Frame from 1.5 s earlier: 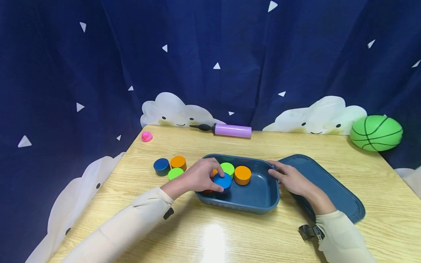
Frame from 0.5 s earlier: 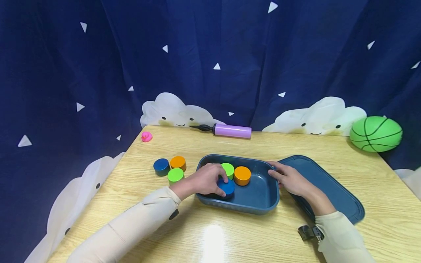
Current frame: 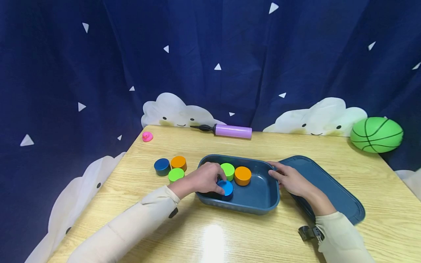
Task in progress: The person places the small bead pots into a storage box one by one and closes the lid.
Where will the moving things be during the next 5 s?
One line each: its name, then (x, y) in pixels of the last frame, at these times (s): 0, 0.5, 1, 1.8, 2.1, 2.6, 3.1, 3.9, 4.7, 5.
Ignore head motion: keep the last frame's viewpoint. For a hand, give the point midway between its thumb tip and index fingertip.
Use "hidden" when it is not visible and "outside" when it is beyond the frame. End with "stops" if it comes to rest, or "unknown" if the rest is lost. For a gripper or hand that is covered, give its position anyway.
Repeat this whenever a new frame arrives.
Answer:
blue-lidded bead pot: (162, 167) (162, 167) (162, 167) (162, 166) (162, 167) (164, 160) (196, 158) (244, 183) (244, 192) (243, 192)
left hand: (227, 187) (207, 172) (180, 168) (166, 164) (165, 164) (166, 158) (201, 159) (247, 185) (247, 193) (240, 185)

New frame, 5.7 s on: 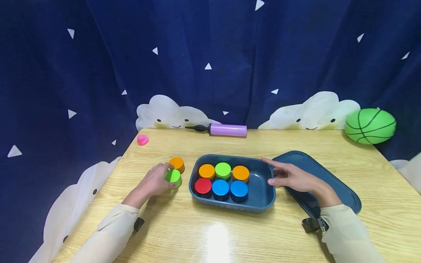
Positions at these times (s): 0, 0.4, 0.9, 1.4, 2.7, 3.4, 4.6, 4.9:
green-lidded bead pot: (173, 178) (175, 170) (203, 162) (242, 169) (260, 177) stops
left hand: (177, 178) (179, 171) (206, 163) (244, 169) (261, 178) (258, 179) (192, 159) (180, 165)

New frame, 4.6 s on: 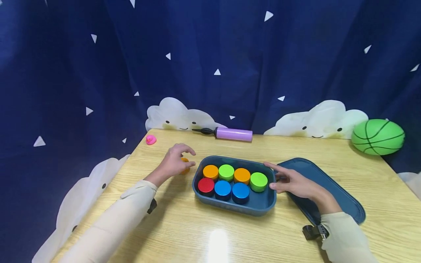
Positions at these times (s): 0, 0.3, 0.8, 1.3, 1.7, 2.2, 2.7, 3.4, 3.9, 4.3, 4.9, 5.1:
orange-lidded bead pot: (184, 164) (182, 166) (182, 165) (191, 150) (229, 166) (254, 182) (261, 190) (260, 196) stops
left hand: (198, 159) (186, 165) (186, 165) (195, 153) (233, 168) (258, 185) (264, 193) (262, 199) (261, 198) (246, 188) (183, 182) (177, 181)

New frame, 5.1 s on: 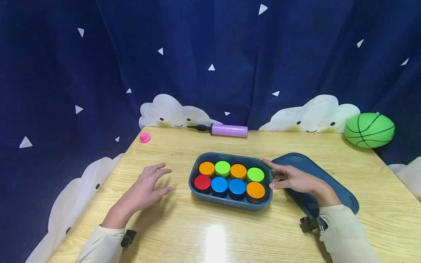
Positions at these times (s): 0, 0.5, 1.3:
left hand: (173, 179) (178, 171) (238, 157)
right hand: (268, 172) (277, 159) (335, 179)

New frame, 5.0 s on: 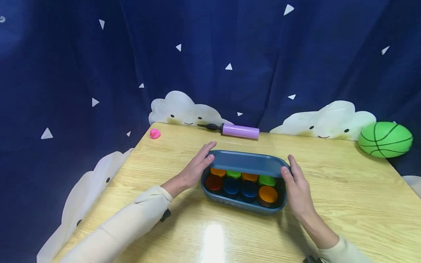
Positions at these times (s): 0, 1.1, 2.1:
dark blue box lid: (249, 163) (246, 180) (246, 180)
left hand: (217, 148) (226, 166) (240, 176)
right hand: (288, 160) (279, 176) (252, 172)

